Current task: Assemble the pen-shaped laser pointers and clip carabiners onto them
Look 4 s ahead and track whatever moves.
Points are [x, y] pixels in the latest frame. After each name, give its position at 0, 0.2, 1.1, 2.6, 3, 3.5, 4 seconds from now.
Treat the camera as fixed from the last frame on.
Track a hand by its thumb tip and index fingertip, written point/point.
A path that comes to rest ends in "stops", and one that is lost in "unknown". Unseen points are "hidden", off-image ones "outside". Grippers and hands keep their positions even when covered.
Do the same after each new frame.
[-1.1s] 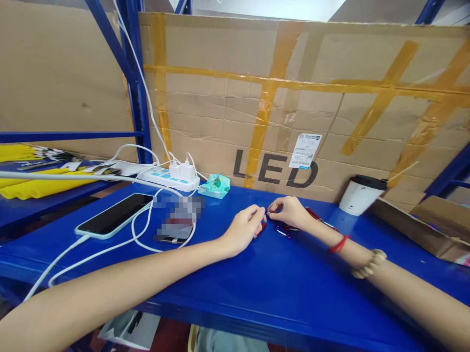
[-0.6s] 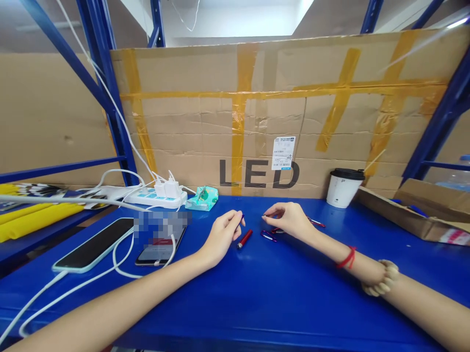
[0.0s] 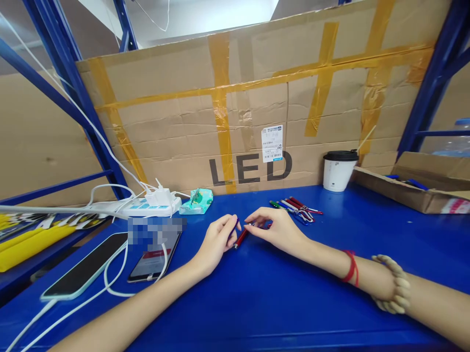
silver end cap of the purple pointer: hidden hidden [246, 219] [247, 225] [253, 238] hidden hidden
left hand: [239, 214]/[240, 230] [241, 215]/[242, 231] [243, 219]/[248, 224] [248, 227]/[253, 226] [242, 221]/[244, 221] [242, 222]/[241, 217] [241, 219]/[245, 218]
right hand: [248, 228]/[246, 226] [248, 218]/[246, 218] [250, 216]/[249, 218] [248, 223]/[256, 233] [248, 221]/[250, 224] [251, 241]/[249, 241] [254, 234]/[252, 236]

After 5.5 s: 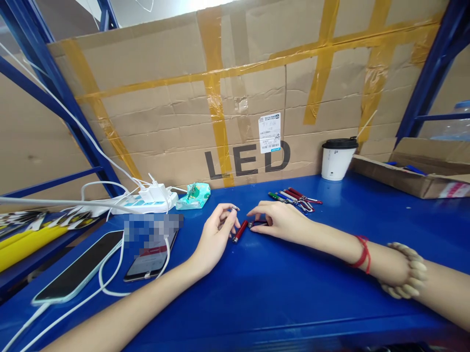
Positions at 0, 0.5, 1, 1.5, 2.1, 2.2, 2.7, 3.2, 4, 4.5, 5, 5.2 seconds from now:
purple laser pointer: [226, 214] [226, 216] [233, 218] [236, 222] [238, 230] [239, 230] [233, 219] [234, 220] [231, 220] [226, 210] [226, 218] [227, 217]
purple carabiner: [259, 224] [259, 224] [259, 224] [259, 224] [259, 224] [259, 224] [259, 224] [259, 224] [262, 224] [254, 215] [244, 221] [244, 220]
silver end cap of the purple pointer: hidden hidden [248, 207] [247, 218] [248, 225] [248, 226] [244, 213] [245, 213] [243, 213] [228, 200] stops
left hand: [238, 210]/[239, 211] [239, 211]/[241, 212] [242, 214]/[246, 214] [245, 220]/[250, 223] [245, 229]/[248, 229] [245, 230]/[254, 224] [241, 218]/[245, 213] [242, 219]/[247, 213] [242, 220]/[244, 207] [234, 206]/[235, 224] [241, 216]/[232, 223] [241, 216]/[233, 223]
right hand: [253, 228]/[248, 217] [252, 226]/[251, 226] [248, 211]/[250, 208] [249, 221]/[251, 220] [248, 230]/[257, 231] [247, 231]/[259, 235] [248, 215]/[248, 207] [250, 216]/[248, 212] [263, 227]/[267, 227] [257, 219]/[255, 218] [248, 226]/[242, 222] [248, 224]/[237, 212]

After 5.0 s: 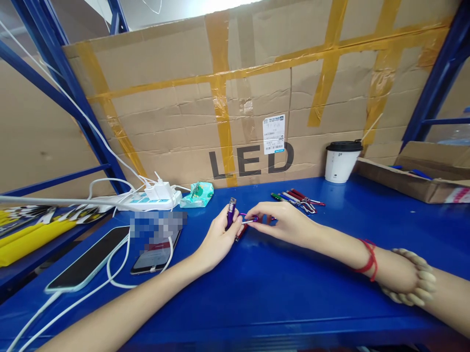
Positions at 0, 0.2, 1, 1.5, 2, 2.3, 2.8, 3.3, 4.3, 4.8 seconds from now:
purple laser pointer: [230, 216] [231, 215] [232, 217] [229, 215] [232, 217] [234, 212] [243, 220] [236, 216] [304, 188] [307, 193]
purple carabiner: [248, 219] [248, 218] [249, 228] [248, 225] [248, 224] [252, 203] [248, 209] [247, 205] hidden hidden
silver end cap of the purple pointer: [233, 201] [234, 202] [235, 203] [232, 202] [235, 205] [238, 204] [246, 215] [242, 207] hidden hidden
left hand: [245, 215]/[235, 222] [245, 215]/[236, 221] [246, 217]/[238, 225] [243, 213]/[235, 222] [248, 215]/[237, 224] [244, 211]/[237, 227] [250, 216]/[239, 235] [245, 211]/[237, 228] [241, 221]/[238, 218] [247, 230]/[235, 229]
right hand: [251, 225]/[245, 221] [251, 223]/[240, 211] [248, 237]/[252, 240] [248, 231]/[247, 233] [247, 229]/[247, 234] [255, 206]/[249, 208] [255, 212]/[243, 206] [251, 216]/[238, 198] [307, 185]/[312, 189] [307, 193]/[309, 195]

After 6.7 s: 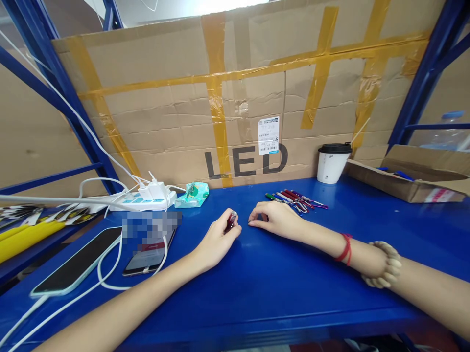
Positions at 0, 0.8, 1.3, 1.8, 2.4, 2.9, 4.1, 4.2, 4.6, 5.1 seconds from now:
red laser pointer: [230, 224] [234, 228] [234, 222] [227, 214] [234, 219] [241, 230] [245, 233] [245, 235] [245, 228] [238, 224]
silver end cap of the red pointer: [266, 209] [266, 209] [266, 209] [258, 211] [245, 214] [250, 226] [253, 233] [253, 235] [252, 226] [247, 218]
left hand: [240, 225]/[236, 228] [246, 234]/[243, 231] [244, 219]/[238, 228] [236, 208]/[235, 220] [243, 220]/[248, 223] [247, 230]/[249, 238] [248, 235]/[253, 240] [248, 238]/[253, 241] [245, 233]/[251, 230] [244, 225]/[250, 219]
right hand: [250, 222]/[252, 223] [243, 222]/[235, 224] [264, 202]/[264, 203] [269, 208]/[270, 211] [247, 209]/[246, 212] [250, 227]/[253, 226] [249, 235]/[256, 238] [249, 239]/[257, 242] [248, 227]/[261, 235] [245, 215]/[257, 228]

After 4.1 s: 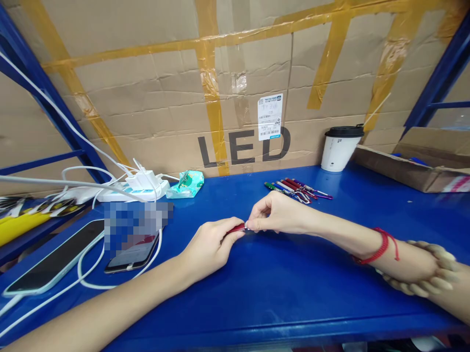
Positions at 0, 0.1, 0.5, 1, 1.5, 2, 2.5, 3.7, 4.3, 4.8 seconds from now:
red laser pointer: [237, 229] [238, 230] [238, 223] [229, 218] [236, 226] [235, 231] [233, 226] [227, 216] [221, 210] [223, 219]
silver end cap of the red pointer: [247, 228] [247, 230] [245, 221] [240, 212] [247, 224] hidden hidden hidden hidden hidden
left hand: [242, 229]/[248, 234] [241, 232]/[248, 235] [239, 227]/[246, 223] [238, 218]/[245, 212] [242, 227]/[246, 228] [239, 232]/[243, 233] [241, 227]/[244, 227] [239, 215]/[238, 218] [232, 206]/[232, 215] [236, 209]/[233, 219]
right hand: [243, 230]/[251, 233] [242, 234]/[252, 237] [240, 222]/[257, 229] [238, 208]/[252, 221] [250, 220]/[257, 224] [243, 230]/[254, 243] [243, 225]/[254, 239] [243, 206]/[256, 222] [236, 216]/[253, 227] [235, 217]/[249, 229]

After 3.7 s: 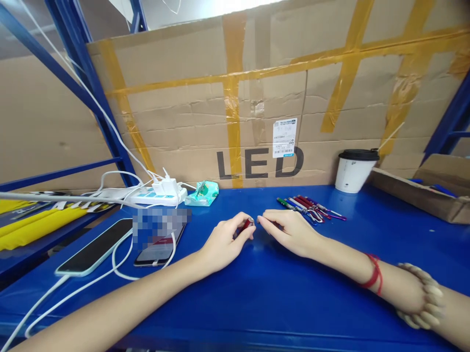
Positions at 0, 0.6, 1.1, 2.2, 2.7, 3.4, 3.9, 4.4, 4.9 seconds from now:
red laser pointer: [244, 226] [239, 219] [240, 228] [238, 232] [238, 230] [239, 233] [240, 235] [241, 235] [241, 229]
left hand: [255, 226]/[253, 229] [249, 217]/[248, 225] [253, 220]/[249, 229] [248, 210]/[246, 222] [249, 212]/[247, 222] [252, 214]/[249, 225] [252, 215]/[250, 226] [254, 217]/[249, 228] [246, 211]/[248, 220]
right hand: [259, 218]/[270, 235] [252, 226]/[268, 238] [251, 227]/[263, 240] [255, 236]/[267, 246] [262, 204]/[283, 221] [272, 225]/[302, 234] [268, 213]/[296, 224] stops

